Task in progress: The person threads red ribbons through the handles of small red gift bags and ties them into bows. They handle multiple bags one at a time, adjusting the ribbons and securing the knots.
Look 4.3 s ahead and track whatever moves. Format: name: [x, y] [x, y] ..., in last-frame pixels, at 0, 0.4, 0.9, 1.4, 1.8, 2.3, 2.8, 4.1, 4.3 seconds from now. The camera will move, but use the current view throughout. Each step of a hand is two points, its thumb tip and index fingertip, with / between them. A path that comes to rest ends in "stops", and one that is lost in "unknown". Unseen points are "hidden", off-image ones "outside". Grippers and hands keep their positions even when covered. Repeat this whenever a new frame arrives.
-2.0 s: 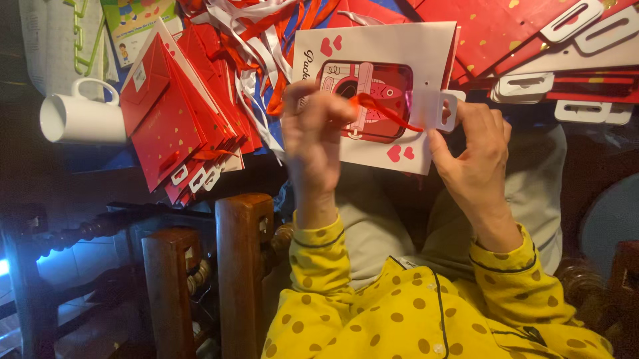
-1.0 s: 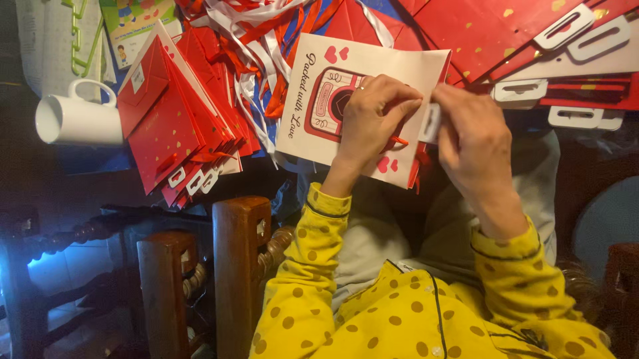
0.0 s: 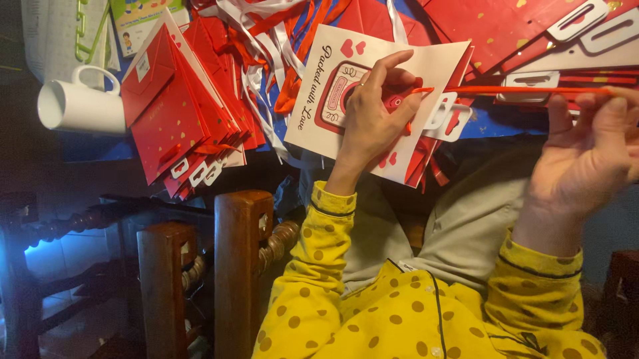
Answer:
cream and red 'Packed with Love' gift bag: [371, 104] [386, 106] [393, 105] [408, 86] [411, 69] [417, 77] [387, 78] [380, 81] [378, 81]
red ribbon: [499, 90] [527, 88] [531, 89] [461, 112] [454, 104] [461, 103] [433, 108] [412, 122] [409, 119]
red ribbon: hidden hidden hidden hidden hidden hidden [339, 105] [428, 178] [429, 179]
left hand: [417, 97]/[408, 55] [454, 135]/[426, 52] [468, 155]/[436, 73] [437, 138]/[425, 135] [439, 138]/[430, 139] [325, 96]/[311, 81] [414, 138]/[408, 125] [388, 178]/[386, 134] [376, 175]/[378, 134]
right hand: [618, 106]/[612, 109] outside [636, 118]/[629, 109] [469, 154]/[467, 147] [448, 105]/[467, 83] [517, 102]/[504, 89] [481, 137]/[458, 138] [550, 166]/[535, 190] [545, 171]/[522, 186]

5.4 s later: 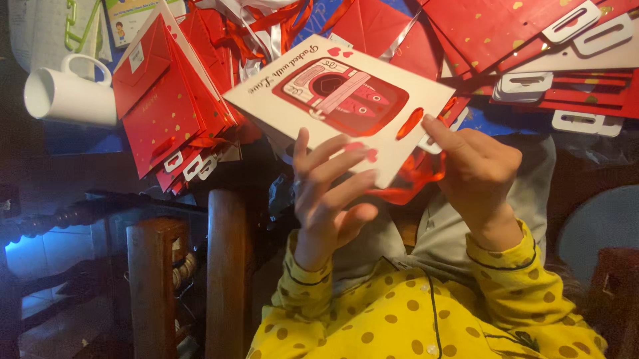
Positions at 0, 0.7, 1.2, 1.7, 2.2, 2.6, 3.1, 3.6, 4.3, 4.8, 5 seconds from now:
cream and red 'Packed with Love' gift bag: [341, 105] [384, 73] [381, 73] [377, 81] [382, 76] [382, 76] [380, 74] [373, 79] [375, 84] [380, 86] [380, 87]
red ribbon: [409, 187] [426, 144] [434, 147] [460, 187] [449, 176] [432, 160] [533, 170] [421, 152] [419, 160] [366, 117] [361, 119]
left hand: [376, 203]/[369, 180] [416, 151]/[404, 120] [411, 150]/[404, 124] [390, 143]/[393, 121] [437, 185]/[429, 169] [429, 168]/[417, 164] [420, 138]/[408, 112] [404, 128]/[404, 109] [411, 126]/[410, 114] [309, 112]/[316, 104] [296, 116]/[299, 107]
right hand: [451, 144]/[429, 117] [441, 157]/[440, 133] [421, 178]/[427, 159] [509, 186]/[467, 154] [499, 162]/[479, 133] [446, 157]/[443, 147] [589, 174]/[593, 167] [431, 127]/[428, 124] [427, 130]/[432, 125] [429, 127]/[445, 114] [429, 126]/[444, 116]

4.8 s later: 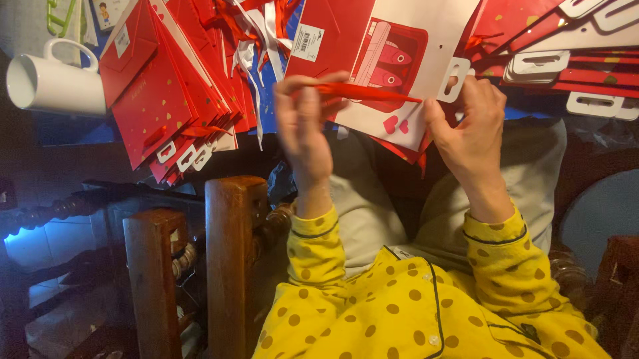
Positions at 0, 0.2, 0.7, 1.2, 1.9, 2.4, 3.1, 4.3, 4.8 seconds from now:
cream and red 'Packed with Love' gift bag: [379, 60] [379, 61] [382, 62] [381, 61] [370, 68] [365, 74] [378, 73] [382, 74] [385, 79]
red ribbon: [364, 94] [359, 96] [315, 101] [353, 108] [417, 100] [411, 111] [427, 57] [523, 72] [529, 113]
left hand: [305, 90]/[312, 80] [291, 93]/[293, 84] [219, 108]/[222, 102] [298, 112]/[269, 115] [422, 62]/[424, 52] [423, 67]/[429, 50] [387, 51]/[389, 41] [419, 63]/[425, 37] [442, 153]/[434, 80]
right hand: [430, 103]/[448, 89] [430, 103]/[446, 92] [430, 107]/[448, 88] [435, 99]/[457, 70] [434, 103]/[455, 64] [445, 81]/[439, 43] [569, 61]/[574, 47] unknown

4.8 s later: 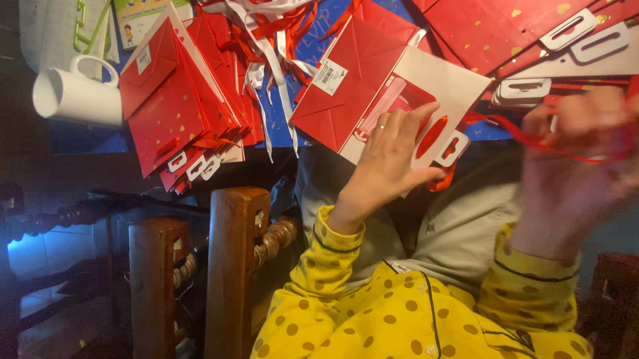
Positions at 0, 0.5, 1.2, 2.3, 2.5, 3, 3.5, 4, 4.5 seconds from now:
cream and red 'Packed with Love' gift bag: [387, 102] [386, 73] [389, 67] [172, 113] stops
red Valentine's gift bag with gold hearts: [504, 28] [504, 28] [504, 28] [504, 28] [504, 28] [504, 28] [504, 28] [504, 28] [477, 20]
red ribbon: [519, 135] [418, 89] [420, 109] [192, 129] stops
red ribbon: hidden hidden hidden hidden hidden outside [369, 89] [477, 208] [479, 217]
left hand: [441, 171]/[432, 103] [403, 146]/[411, 100] [436, 148]/[436, 108] [296, 145]/[292, 132] [302, 125]/[297, 110] [336, 6]/outside [409, 159]/[401, 123] [439, 134]/[443, 117] [471, 48]/[475, 37]
right hand: [627, 137]/[614, 123] [425, 129]/[416, 120] [464, 150]/[527, 92] [331, 131]/[328, 101] [379, 123]/[374, 102] [393, 136]/[386, 123] [419, 165]/[410, 142] [621, 231]/[616, 224] [521, 185]/[516, 181]

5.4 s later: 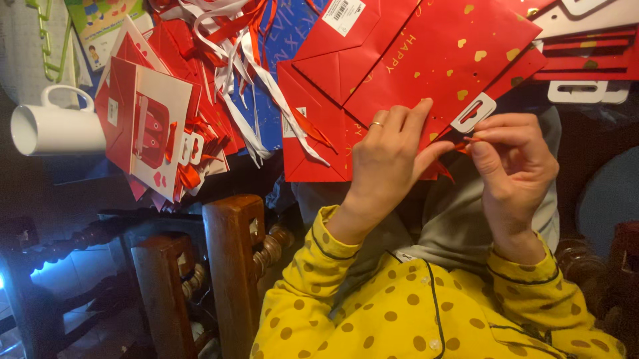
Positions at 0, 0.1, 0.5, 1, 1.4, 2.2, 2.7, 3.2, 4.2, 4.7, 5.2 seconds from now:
red Valentine's gift bag with gold hearts: [419, 52] [420, 52] [415, 48] [398, 39] [403, 36] [405, 36] [408, 41] [408, 36] [402, 50] [406, 55] [413, 51]
red ribbon: [459, 148] [464, 146] [454, 140] [429, 137] [412, 135] [381, 107] [361, 125] [426, 85] [417, 103] [479, 84] [472, 69]
left hand: [441, 143]/[423, 103] [439, 138]/[424, 100] [436, 135]/[424, 97] [407, 119]/[412, 94] [410, 109]/[411, 95] [385, 101]/[392, 87] [267, 108]/[287, 95] [439, 83]/[442, 72] [438, 77]/[431, 101] [423, 63]/[427, 87] [385, 66]/[408, 58]
right hand: [477, 141]/[483, 141] [484, 137]/[490, 140] [470, 133]/[479, 133] [431, 117]/[439, 113] [429, 118]/[440, 113] [429, 113]/[440, 105] [453, 108]/[478, 82] [450, 116]/[477, 85] [466, 92]/[468, 91] [580, 90]/[581, 91] [595, 95]/[590, 98]

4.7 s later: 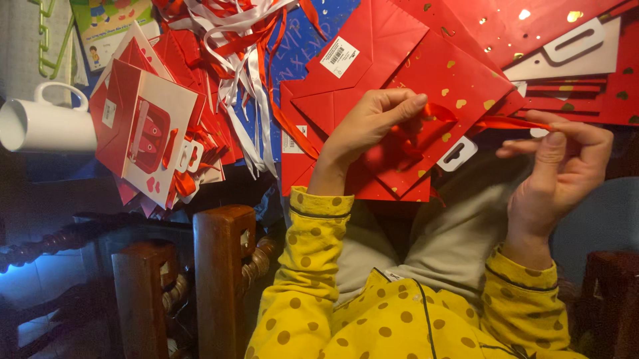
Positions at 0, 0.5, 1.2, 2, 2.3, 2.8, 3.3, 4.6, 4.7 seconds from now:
red Valentine's gift bag with gold hearts: [407, 90] [414, 87] [408, 87] [380, 72] [392, 78] [394, 114] [439, 63] [393, 71] [394, 70]
red ribbon: [469, 120] [463, 105] [554, 114] [403, 107] [401, 115] hidden hidden hidden hidden
red ribbon: [295, 132] [295, 132] [295, 132] [295, 132] [295, 132] [295, 132] [291, 120] [507, 187] [493, 182]
left hand: [420, 96]/[423, 118] [384, 95]/[406, 91] [456, 165]/[449, 109] [400, 149]/[394, 144] [393, 158]/[391, 148] [422, 218]/[414, 216] [315, 151]/[318, 131] [396, 159]/[390, 145] [397, 159]/[390, 132]
right hand: [558, 133]/[558, 133] [570, 137]/[565, 140] outside [423, 160]/[418, 149] [503, 144]/[519, 120] [479, 149]/[478, 121] [480, 150]/[500, 103] [599, 165]/[588, 161] [566, 172]/[557, 165]

